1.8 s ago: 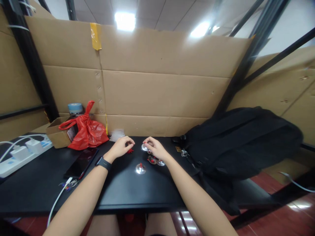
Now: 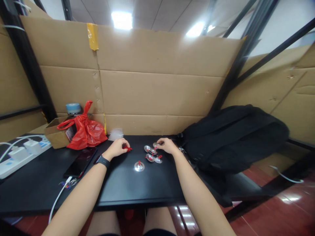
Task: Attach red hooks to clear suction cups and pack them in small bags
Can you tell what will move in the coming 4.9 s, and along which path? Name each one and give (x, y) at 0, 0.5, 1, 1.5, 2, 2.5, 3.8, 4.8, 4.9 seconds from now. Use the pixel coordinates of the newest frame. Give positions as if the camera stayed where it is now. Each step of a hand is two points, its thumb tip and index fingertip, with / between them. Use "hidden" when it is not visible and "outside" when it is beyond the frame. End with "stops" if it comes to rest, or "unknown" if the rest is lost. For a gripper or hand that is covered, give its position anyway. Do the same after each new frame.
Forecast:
shiny round suction cup: (139, 167) (140, 169) (137, 152) (137, 151) (138, 147) (138, 142) (156, 146) hidden hidden
small red hook: (139, 163) (139, 164) (138, 148) (139, 148) (141, 145) (139, 140) hidden hidden hidden
left hand: (128, 151)/(130, 149) (141, 167)/(142, 165) (137, 149)/(140, 149) (139, 147)/(140, 147) (132, 139)/(134, 140) (139, 145)/(141, 145) (129, 146)/(131, 147) (138, 147)/(140, 147) (141, 146)/(142, 146)
right hand: (157, 147)/(157, 145) (159, 150)/(153, 145) (137, 157)/(139, 154) (137, 158)/(139, 151) (137, 151)/(136, 144) (138, 146)/(139, 141) (157, 147)/(155, 146) (148, 142)/(148, 143) (144, 142)/(144, 144)

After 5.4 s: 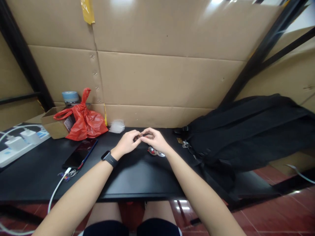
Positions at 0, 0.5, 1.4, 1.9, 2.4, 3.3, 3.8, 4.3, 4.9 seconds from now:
shiny round suction cup: (150, 142) (150, 142) (150, 142) (149, 141) (144, 134) (158, 133) (158, 138) hidden hidden
shiny round suction cup: (155, 145) (155, 145) (155, 145) (155, 145) (155, 145) (155, 145) (155, 145) (154, 145) (140, 134)
left hand: (142, 138)/(142, 140) (128, 139)/(128, 140) (127, 139)/(128, 139) (127, 138)/(128, 139) (138, 142)/(139, 142) (128, 138)/(128, 138) (128, 140)/(128, 140) (126, 136)/(128, 137) (139, 138)/(139, 140)
right hand: (141, 139)/(143, 135) (158, 139)/(159, 136) (159, 141)/(156, 137) (147, 145)/(148, 140) (143, 136)/(145, 131) (158, 137)/(159, 132) (160, 142)/(158, 138) (159, 151)/(150, 145) (142, 136)/(147, 134)

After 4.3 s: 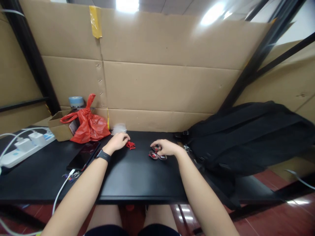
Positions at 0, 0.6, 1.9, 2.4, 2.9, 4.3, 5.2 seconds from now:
shiny round suction cup: (156, 148) (142, 138) (159, 142) hidden hidden hidden hidden
shiny round suction cup: (153, 155) (153, 155) (153, 155) (152, 150) (143, 138) (160, 142) hidden
shiny round suction cup: (162, 157) (162, 157) (162, 157) (162, 157) (162, 157) (161, 156) (147, 154)
small red hook: (164, 153) (164, 153) (164, 153) hidden hidden (163, 153) (147, 151)
left hand: (128, 139)/(130, 140) (141, 141)/(141, 143) (127, 141)/(126, 143) (132, 140)/(131, 143) (142, 141)/(143, 139) (126, 138)/(129, 140) (139, 149)/(143, 152)
right hand: (160, 155)/(151, 148) (144, 140)/(148, 138) (160, 144)/(159, 141) (153, 157)/(148, 150) (143, 143)/(148, 139) (163, 157)/(164, 155) (149, 158)/(146, 151)

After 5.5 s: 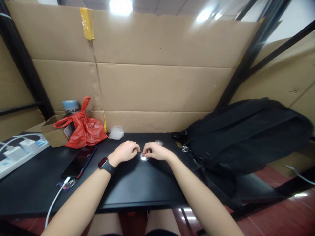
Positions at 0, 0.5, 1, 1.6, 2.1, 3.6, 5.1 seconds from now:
shiny round suction cup: (145, 157) (141, 144) (147, 138) (158, 143) stops
small red hook: (144, 154) (141, 144) (136, 142) hidden hidden hidden hidden
left hand: (135, 151)/(140, 153) (141, 144)/(141, 146) (132, 144)/(133, 145) (124, 143)/(125, 145) (121, 141)/(124, 141) (121, 177)/(122, 164) (133, 153)/(134, 155)
right hand: (144, 156)/(143, 156) (141, 144)/(142, 143) (145, 141)/(147, 137) (157, 146)/(157, 142) (158, 149)/(156, 140) (155, 183)/(155, 168) (164, 134)/(161, 137)

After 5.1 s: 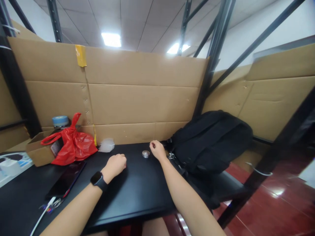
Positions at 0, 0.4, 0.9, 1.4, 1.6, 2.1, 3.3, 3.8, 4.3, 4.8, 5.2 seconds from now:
shiny round suction cup: (146, 153) (146, 153) (145, 148) (129, 153) (129, 153) (130, 154) (130, 163) (135, 163) (137, 170) stops
small red hook: hidden hidden (129, 156) (126, 154) (126, 154) (126, 154) (132, 161) (136, 161) (137, 167) stops
left hand: (123, 165)/(124, 167) (131, 162)/(132, 164) (130, 157)/(131, 157) (128, 154)/(129, 154) (128, 154)/(129, 154) (128, 154)/(129, 154) (133, 167)/(134, 162) (123, 167)/(127, 158) (114, 164)/(117, 163) (113, 166)/(115, 165) (123, 168)/(122, 169)
right hand: (151, 144)/(149, 147) (145, 157)/(144, 151) (144, 150)/(144, 146) (129, 159)/(130, 151) (129, 159)/(130, 151) (132, 151)/(130, 156) (135, 159)/(135, 161) (138, 160)/(138, 161) (140, 167)/(140, 168) (144, 155)/(142, 152) (145, 157)/(144, 151)

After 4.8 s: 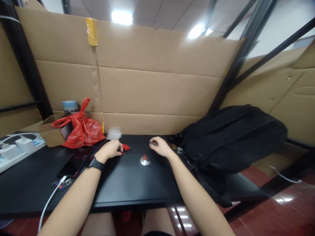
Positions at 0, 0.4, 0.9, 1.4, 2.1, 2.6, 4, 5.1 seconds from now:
shiny round suction cup: hidden (153, 144) (151, 141) (137, 143) (138, 144) (139, 146) (139, 146) (145, 142)
shiny round suction cup: (145, 161) (145, 161) (145, 161) (145, 161) (145, 161) (145, 161) (140, 151) (145, 145)
small red hook: hidden (131, 156) (134, 145) (135, 142) (137, 143) hidden (138, 146) (141, 144)
left hand: (120, 154)/(122, 153) (130, 156)/(129, 158) (134, 146)/(134, 146) (136, 144)/(137, 146) (137, 144)/(137, 145) (140, 145)/(140, 145) (137, 147)/(138, 148) (113, 136)/(117, 135)
right hand: (151, 146)/(150, 143) (152, 148)/(151, 142) (150, 143)/(151, 137) (137, 149)/(139, 140) (139, 144)/(139, 145) (140, 144)/(140, 148) (140, 145)/(138, 141) (143, 145)/(143, 139)

